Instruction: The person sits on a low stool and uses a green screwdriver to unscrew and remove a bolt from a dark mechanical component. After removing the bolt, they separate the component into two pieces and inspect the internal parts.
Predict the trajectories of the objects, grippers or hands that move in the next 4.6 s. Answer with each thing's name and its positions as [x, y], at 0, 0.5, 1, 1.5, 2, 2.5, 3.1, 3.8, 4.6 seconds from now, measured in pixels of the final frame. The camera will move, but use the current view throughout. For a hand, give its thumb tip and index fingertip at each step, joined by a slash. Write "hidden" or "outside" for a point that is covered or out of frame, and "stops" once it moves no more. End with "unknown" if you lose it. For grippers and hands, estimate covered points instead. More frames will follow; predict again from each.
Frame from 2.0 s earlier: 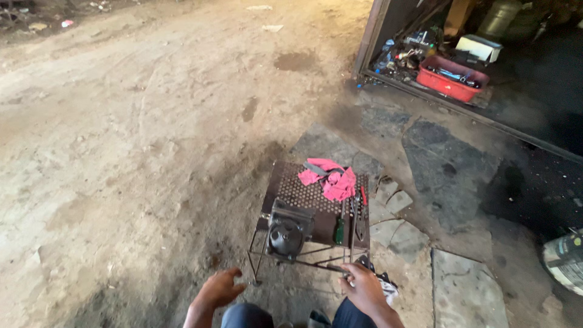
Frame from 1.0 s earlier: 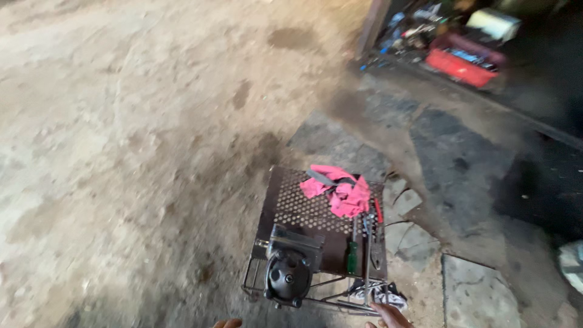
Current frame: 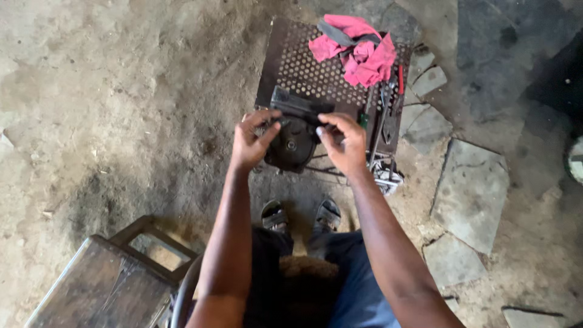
small metal bolt: [320, 131] [310, 158] [311, 163] stops
small metal bolt: [276, 121] [281, 149] [280, 153] stops
left hand: [278, 125]/[277, 112] [283, 153]/[283, 144] [286, 159]/[280, 151] [278, 160]/[281, 149] [278, 164]/[280, 153] [281, 162]/[280, 153] [283, 158]/[278, 151] [279, 161]/[284, 149] [286, 159]/[278, 152]
right hand: [320, 129]/[321, 116] [304, 161]/[311, 152] [305, 166]/[311, 158] [305, 169]/[312, 157] [302, 170]/[314, 164] [303, 170]/[313, 165] [305, 166]/[313, 161] [304, 170]/[316, 158] [305, 172]/[309, 154]

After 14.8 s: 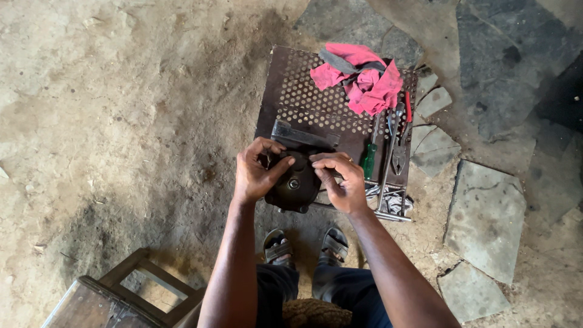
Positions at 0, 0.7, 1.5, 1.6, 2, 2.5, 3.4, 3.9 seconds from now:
small metal bolt: [316, 166] [316, 165] [315, 164] [326, 158] [368, 131] [356, 131] hidden hidden
small metal bolt: [283, 154] [283, 154] [284, 154] [284, 155] [280, 148] [272, 143] [304, 153] [381, 130]
left hand: [292, 159]/[280, 150] [288, 160]/[282, 148] [289, 160]/[282, 148] [289, 158]/[282, 148] [286, 152]/[275, 145] [278, 149]/[269, 136] [298, 158]/[290, 152] [286, 155]/[284, 144]
right hand: [315, 170]/[315, 166] [316, 170]/[316, 164] [315, 167]/[318, 161] [325, 157]/[329, 151] [368, 135]/[374, 128] [357, 135]/[358, 125] [317, 160]/[314, 147] [385, 135]/[388, 126]

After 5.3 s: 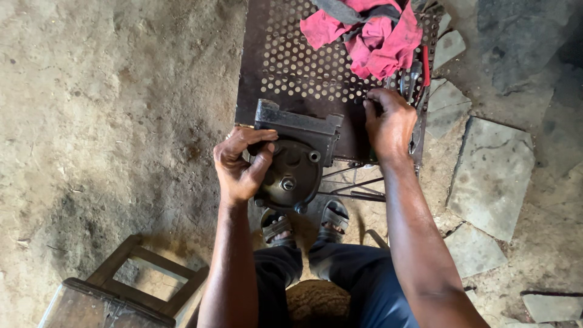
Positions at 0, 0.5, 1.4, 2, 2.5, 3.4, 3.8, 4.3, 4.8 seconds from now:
small metal bolt: [300, 209] [300, 209] [308, 203] [306, 197] stops
small metal bolt: [260, 202] [260, 202] [268, 189] [268, 187] [266, 190] [265, 185] [263, 182] [268, 177] [265, 186]
left hand: [267, 146]/[271, 134] [266, 147]/[271, 135] [265, 179]/[265, 167] [262, 174]/[264, 166] [267, 177]/[259, 175] [267, 172]/[251, 171] [267, 170]/[250, 168] [269, 162]/[254, 173] [267, 175]/[253, 166]
right hand: [368, 100]/[371, 91] [374, 93]/[374, 88] [294, 192]/[311, 185] [295, 188]/[299, 180] [293, 187]/[304, 180] [290, 187]/[307, 177] [291, 186]/[304, 180] [297, 185]/[297, 175] [292, 187]/[301, 179]

